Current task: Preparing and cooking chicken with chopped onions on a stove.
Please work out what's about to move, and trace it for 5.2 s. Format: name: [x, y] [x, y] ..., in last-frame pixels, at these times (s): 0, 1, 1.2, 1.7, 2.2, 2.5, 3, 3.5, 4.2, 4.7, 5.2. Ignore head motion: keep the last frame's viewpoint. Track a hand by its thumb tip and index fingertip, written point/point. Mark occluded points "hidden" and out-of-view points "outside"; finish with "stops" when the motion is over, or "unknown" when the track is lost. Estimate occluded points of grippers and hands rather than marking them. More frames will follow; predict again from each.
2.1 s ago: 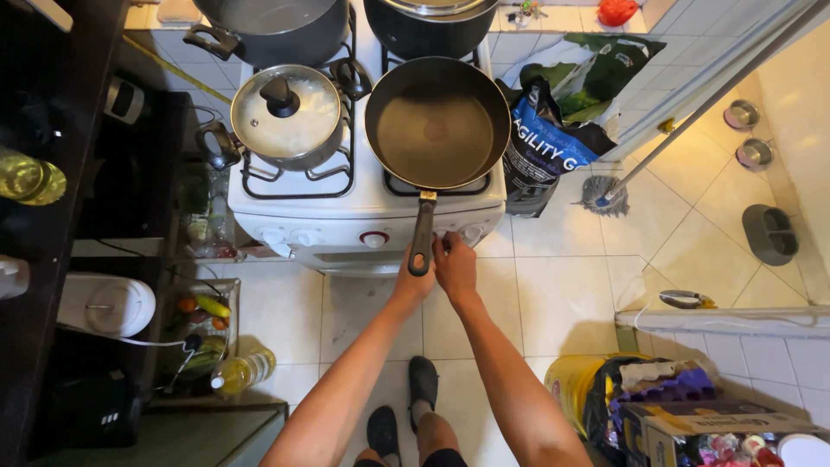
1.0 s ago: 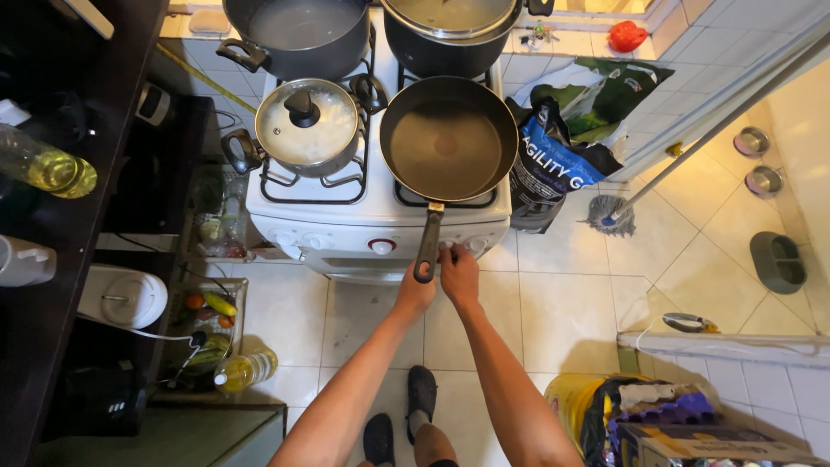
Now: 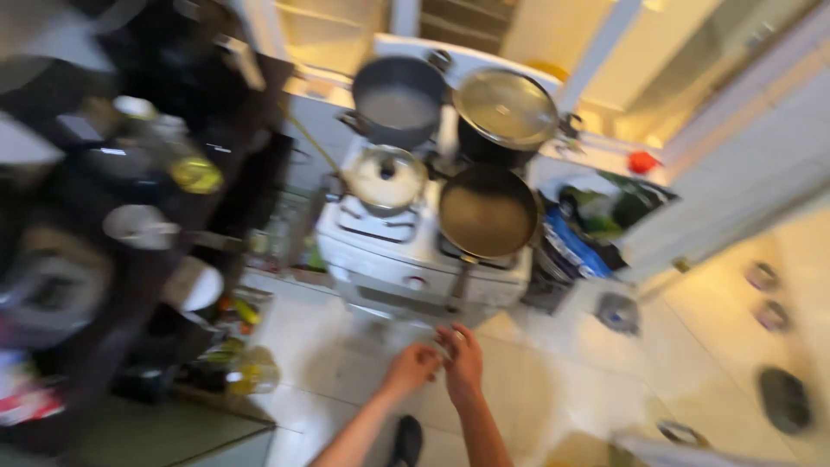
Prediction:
small clear cooking oil bottle with white cap: [179, 156] [179, 156] [179, 156] [179, 156] [150, 200] [151, 196] [206, 216] [392, 241] [541, 200] [553, 182] [545, 188]
small translucent lighter: [445, 340] [180, 402] [113, 352] [84, 303] [109, 288] stops
left hand: [438, 358]/[437, 354] outside/[180, 464] [138, 443]/[138, 427] [134, 331]/[135, 320] [135, 292]/[138, 281] [109, 279]/[113, 268] outside [240, 234]/[245, 214] [472, 144]/[466, 142] [492, 148]/[489, 145] [484, 161]/[481, 160]
right hand: [457, 333]/[452, 324] [184, 416]/[189, 395] [111, 364]/[118, 369] [100, 303]/[120, 294] [87, 209]/[96, 157] [87, 203]/[90, 161] [163, 257]/[113, 186] [366, 299]/[339, 212] [564, 223]/[539, 148] [594, 190]/[556, 132] [589, 196]/[549, 138]

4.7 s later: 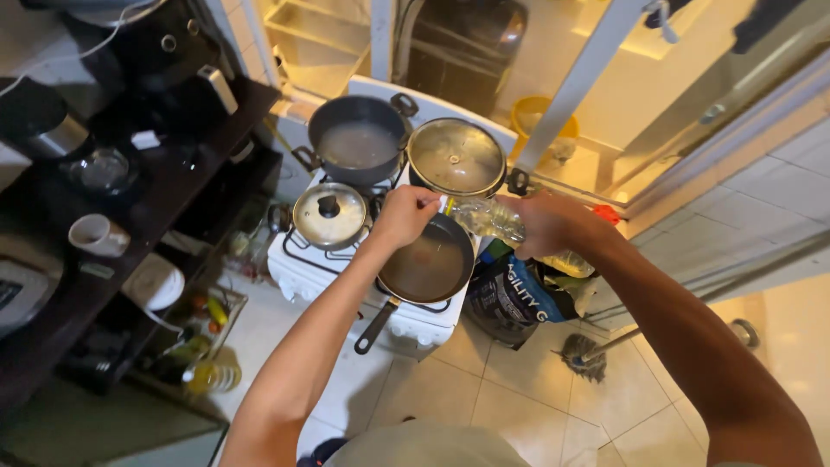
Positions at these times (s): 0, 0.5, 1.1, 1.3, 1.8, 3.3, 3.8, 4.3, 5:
small clear cooking oil bottle with white cap: [516, 231] [507, 235] [548, 248] [571, 250] [528, 240] [501, 210] [474, 228] [482, 237] [534, 248]
left hand: [439, 202]/[439, 199] [430, 214]/[429, 212] [474, 227]/[473, 223] [497, 228]/[497, 224] [455, 221]/[456, 218] [434, 207]/[433, 199] [403, 227]/[403, 221] [409, 244]/[411, 238] [465, 243]/[465, 238]
right hand: [523, 255]/[498, 195] [519, 259]/[489, 200] [560, 278]/[533, 216] [581, 283]/[557, 220] [538, 268]/[510, 209] [520, 231]/[488, 184] [494, 249]/[458, 204] [500, 264]/[460, 216] [558, 269]/[518, 222]

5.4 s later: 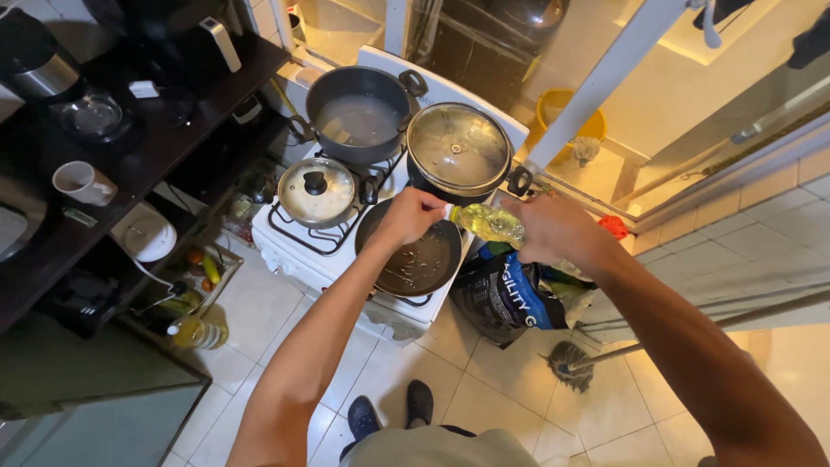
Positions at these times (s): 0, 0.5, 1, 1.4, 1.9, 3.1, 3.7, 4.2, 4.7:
small clear cooking oil bottle with white cap: [516, 231] [473, 232] [435, 229] [421, 248] [455, 245] [455, 201] [458, 212] [474, 258] [438, 277]
left hand: [444, 213]/[445, 204] [401, 216]/[403, 209] [370, 217]/[373, 210] [355, 246]/[358, 239] [384, 252]/[384, 248] [382, 194]/[395, 186] [388, 202]/[404, 194] [427, 216]/[437, 197] [410, 257]/[426, 231]
right hand: [529, 255]/[505, 200] [482, 254]/[458, 199] [446, 254]/[420, 201] [433, 269]/[401, 221] [467, 262]/[429, 231] [462, 219]/[438, 172] [469, 237]/[451, 184] [465, 279]/[476, 226] [420, 304]/[434, 256]

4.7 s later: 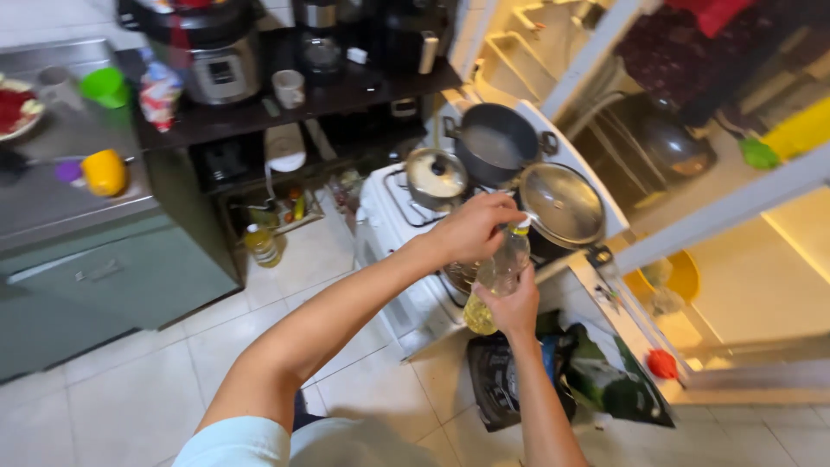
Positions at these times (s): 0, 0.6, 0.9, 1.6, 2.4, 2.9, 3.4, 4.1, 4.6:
small clear cooking oil bottle with white cap: [499, 275] [289, 232] [250, 188] [308, 97] [296, 84] [296, 84] hidden hidden hidden
left hand: [497, 232]/[520, 221] [251, 183]/[257, 167] [211, 132]/[217, 118] [268, 125]/[270, 111] [188, 183]/[187, 175] outside outside outside outside
right hand: [474, 284]/[507, 256] [285, 250]/[313, 204] [251, 214]/[271, 171] [294, 103]/[313, 82] [277, 107]/[298, 102] [84, 189]/[92, 191] outside outside outside

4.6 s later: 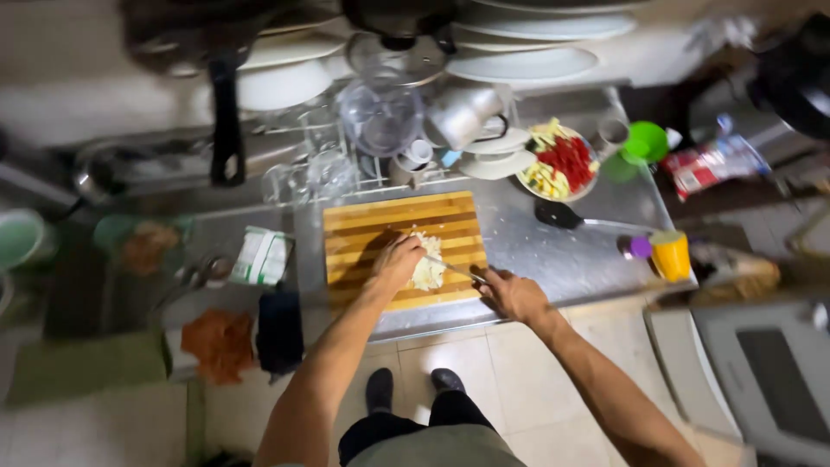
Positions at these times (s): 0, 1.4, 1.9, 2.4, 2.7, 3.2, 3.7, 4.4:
steel kitchen knife: [460, 271] [467, 279] [463, 281] [454, 283] [457, 276] [454, 283] [450, 285] [457, 275]
left hand: [417, 258]/[424, 255] [423, 249]/[426, 248] [417, 253]/[418, 254] [405, 258]/[409, 255] stops
right hand: [482, 290]/[479, 264] [499, 288]/[505, 290] [496, 290]/[503, 304] [486, 285]/[494, 301] [489, 283]/[497, 293] [485, 287]/[495, 301] [482, 285]/[478, 287] [495, 280]/[503, 285]

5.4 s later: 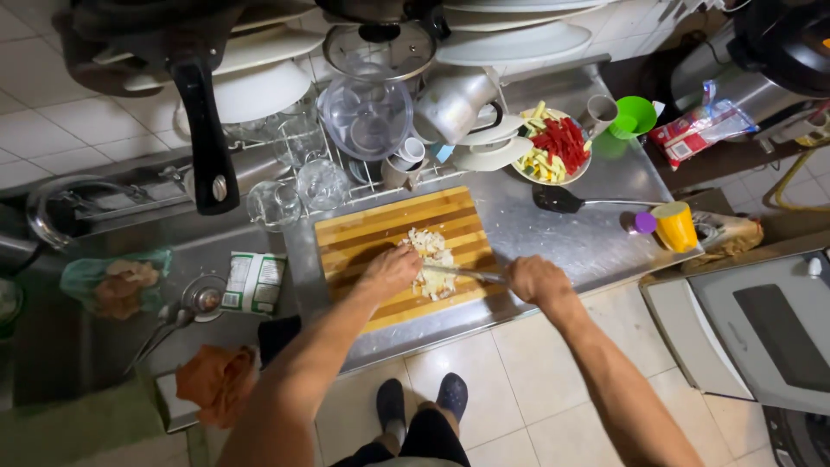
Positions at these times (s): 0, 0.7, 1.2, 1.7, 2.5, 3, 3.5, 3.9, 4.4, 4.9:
steel kitchen knife: [464, 272] [459, 279] [467, 265] [464, 259] [452, 277] [443, 272] [469, 246] [461, 245] [448, 240] [465, 233]
left hand: [411, 269]/[414, 266] [407, 271]/[409, 267] [412, 259]/[415, 259] [406, 253]/[408, 255] [394, 266]/[394, 266] [387, 264]/[392, 264] [383, 242]/[384, 218] [391, 242]/[401, 225] [386, 235]/[392, 232] [405, 226]/[410, 222]
right hand: [507, 270]/[519, 275] [502, 278]/[514, 282] [509, 257]/[518, 267] [506, 253]/[512, 263] [485, 286]/[494, 276] [482, 272]/[485, 270] [494, 264]/[497, 257] [497, 263]/[502, 257] [477, 251]/[479, 237] [497, 247]/[503, 237]

